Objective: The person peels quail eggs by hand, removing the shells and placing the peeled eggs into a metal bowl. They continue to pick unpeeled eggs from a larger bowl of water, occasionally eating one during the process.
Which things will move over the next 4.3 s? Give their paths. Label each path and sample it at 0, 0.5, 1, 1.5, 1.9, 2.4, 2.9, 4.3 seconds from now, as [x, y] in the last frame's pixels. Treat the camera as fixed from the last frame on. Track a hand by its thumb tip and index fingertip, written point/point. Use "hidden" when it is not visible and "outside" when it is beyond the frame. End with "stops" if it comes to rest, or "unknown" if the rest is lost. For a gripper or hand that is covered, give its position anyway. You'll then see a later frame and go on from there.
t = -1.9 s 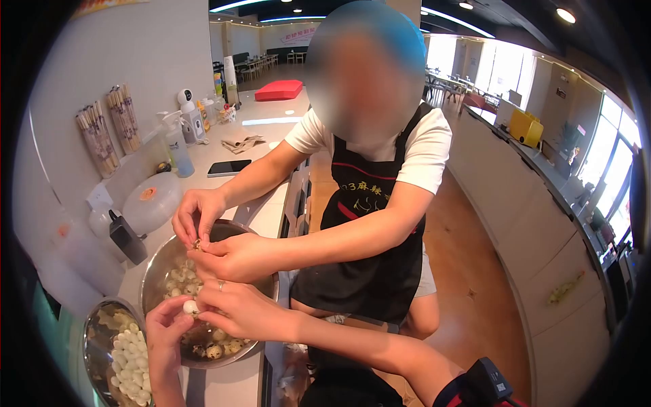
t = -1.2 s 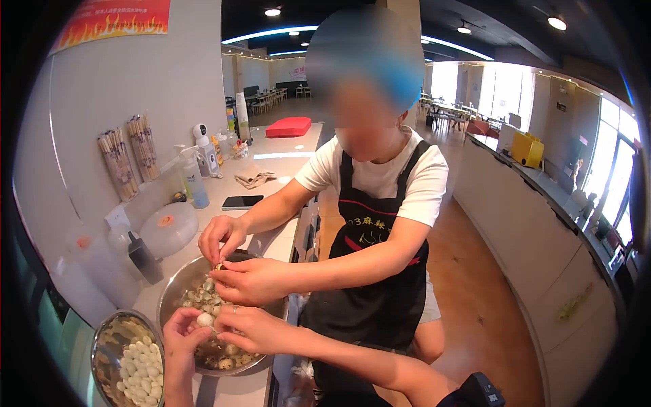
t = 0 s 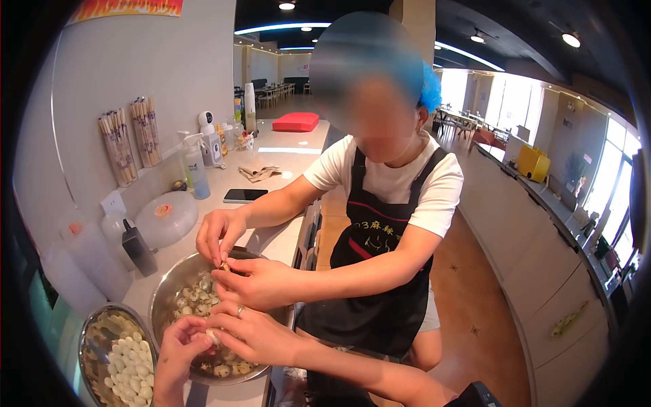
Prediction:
quail egg: [212, 336] [220, 342] [222, 347] [220, 346] [220, 348] [218, 352] [221, 348] [208, 336]
left hand: [212, 341]/[207, 324] [217, 345]/[213, 331] [216, 347]/[216, 337] [216, 346]/[217, 334] [214, 344]/[215, 333] [211, 344]/[214, 339] [213, 344]/[217, 340] [207, 337]/[209, 328]
right hand: [221, 334]/[215, 322] [222, 339]/[219, 331] [219, 340]/[223, 332] [220, 333]/[226, 329] [219, 341]/[220, 333] [221, 345]/[221, 339] [225, 339]/[226, 332] [222, 343]/[221, 333]

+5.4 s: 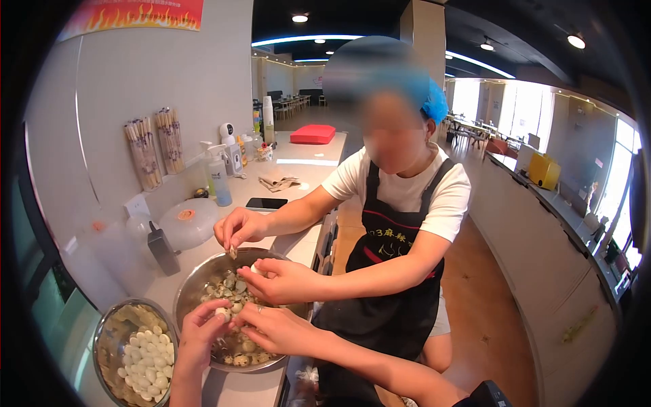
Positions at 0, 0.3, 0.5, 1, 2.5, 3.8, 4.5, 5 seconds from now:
quail egg: [223, 314] [235, 324] [243, 333] [241, 328] [237, 328] [234, 324] [236, 323] [235, 329]
left hand: [224, 316]/[227, 304] [237, 330]/[238, 316] [241, 331]/[244, 321] [239, 329]/[242, 315] [234, 325]/[235, 318] [238, 333]/[240, 310] [234, 328]/[237, 313] [230, 325]/[232, 321]
right hand: [245, 332]/[242, 322] [247, 329]/[248, 320] [252, 333]/[251, 325] [251, 330]/[250, 323] [241, 320]/[245, 317] [250, 304]/[253, 307] [245, 314]/[248, 309] [245, 320]/[246, 314]

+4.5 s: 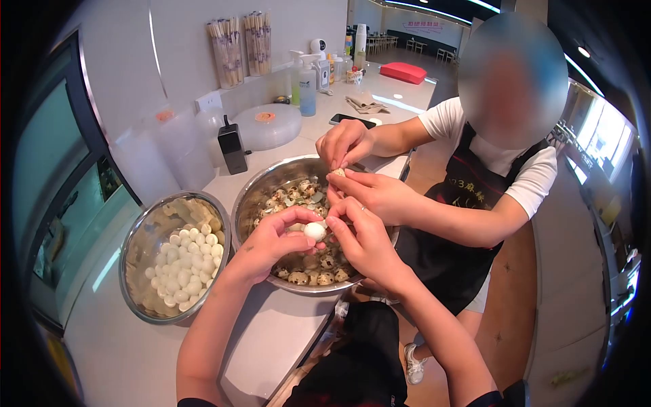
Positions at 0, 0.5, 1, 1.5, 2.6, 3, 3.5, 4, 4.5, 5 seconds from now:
quail egg: [315, 231] [314, 238] [315, 234] [310, 235] [312, 234] [315, 233] [311, 230] [308, 222] [301, 216] [290, 211]
left hand: [314, 236]/[319, 220] [308, 232]/[310, 228] [308, 230]/[309, 228] [309, 232]/[307, 228] [311, 236]/[308, 229] [317, 240]/[313, 224] [309, 239]/[305, 220] [307, 232]/[306, 213] [299, 225]/[298, 206] [290, 216]/[288, 200]
right hand: [331, 222]/[334, 218] [330, 229]/[334, 222] [323, 236]/[329, 227] [322, 241]/[323, 228] [324, 236]/[326, 225] [330, 230]/[332, 219] [345, 219]/[343, 214] [352, 208]/[348, 205] [360, 202]/[352, 198] [366, 196]/[358, 198]

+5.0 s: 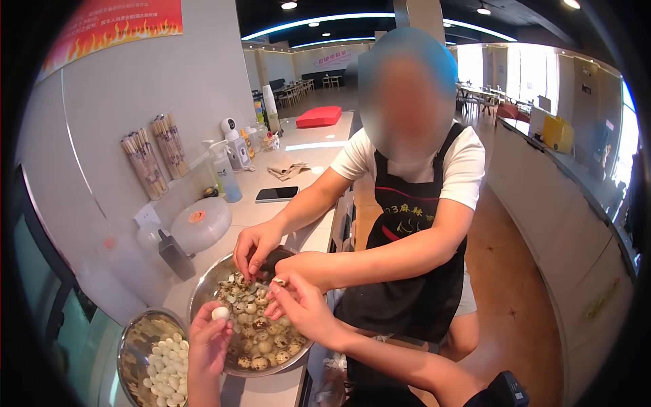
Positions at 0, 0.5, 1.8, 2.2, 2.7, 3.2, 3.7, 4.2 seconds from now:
left hand: [222, 319]/[217, 305] [223, 318]/[233, 301] [228, 332]/[225, 326] [240, 344]/[241, 328] [234, 338]/[231, 336] [244, 339]/[238, 331] [233, 337]/[233, 332] [233, 340]/[234, 330]
right hand: [273, 286]/[270, 287] [261, 314]/[265, 308] [267, 324]/[265, 320] [262, 329]/[264, 323] [271, 330]/[272, 326] [266, 329]/[273, 323] stops

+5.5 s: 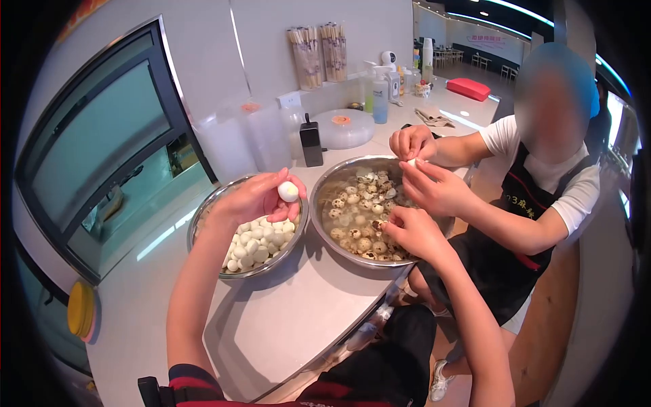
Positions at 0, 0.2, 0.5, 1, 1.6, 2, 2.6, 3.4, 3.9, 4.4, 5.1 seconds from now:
quail egg: [288, 191] [313, 191] [375, 208] [375, 196] [378, 203] [380, 201] [379, 207] [388, 200] [403, 167] [422, 163] [416, 157]
left hand: [285, 168]/[302, 198] [307, 163]/[331, 194] [384, 214]/[378, 205] [385, 202]/[376, 197] [388, 208]/[377, 206] [389, 209]/[378, 204] [386, 213]/[378, 207] [390, 207]/[394, 195] [402, 160]/[406, 167] [419, 153]/[423, 162] [410, 147]/[416, 161]
right hand: [387, 227]/[395, 229] [384, 216]/[399, 215] [381, 247]/[387, 249] [380, 251]/[391, 246] [384, 249]/[385, 247] [378, 247]/[389, 246] [383, 250]/[390, 246] [389, 245]/[387, 243] [390, 249]/[392, 242] stops

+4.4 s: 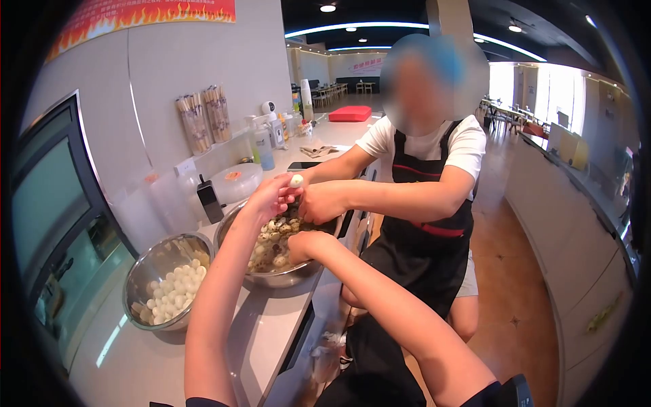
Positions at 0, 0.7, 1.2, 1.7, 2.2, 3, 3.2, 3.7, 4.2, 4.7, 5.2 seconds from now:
quail egg: [296, 181] [289, 179] [280, 183] [271, 189] [255, 183] [256, 185] [256, 184] [253, 186] [258, 184] [279, 200] [274, 214]
left hand: [290, 173]/[297, 180] [281, 171]/[291, 182] [271, 177]/[283, 182] [263, 185]/[276, 185] [246, 181]/[257, 179] [246, 182]/[256, 183] [248, 183]/[259, 181] [244, 180]/[262, 182] [252, 184]/[257, 179] [271, 199]/[278, 191] [276, 214]/[277, 209]
right hand: [296, 260]/[298, 256] [295, 259]/[296, 256] [294, 260]/[298, 257] [291, 262]/[293, 257] [286, 271]/[287, 262] [280, 272]/[286, 264] [285, 271]/[293, 263] [295, 264]/[302, 259] [293, 266]/[300, 255] [282, 249]/[288, 244] [279, 242]/[283, 225]

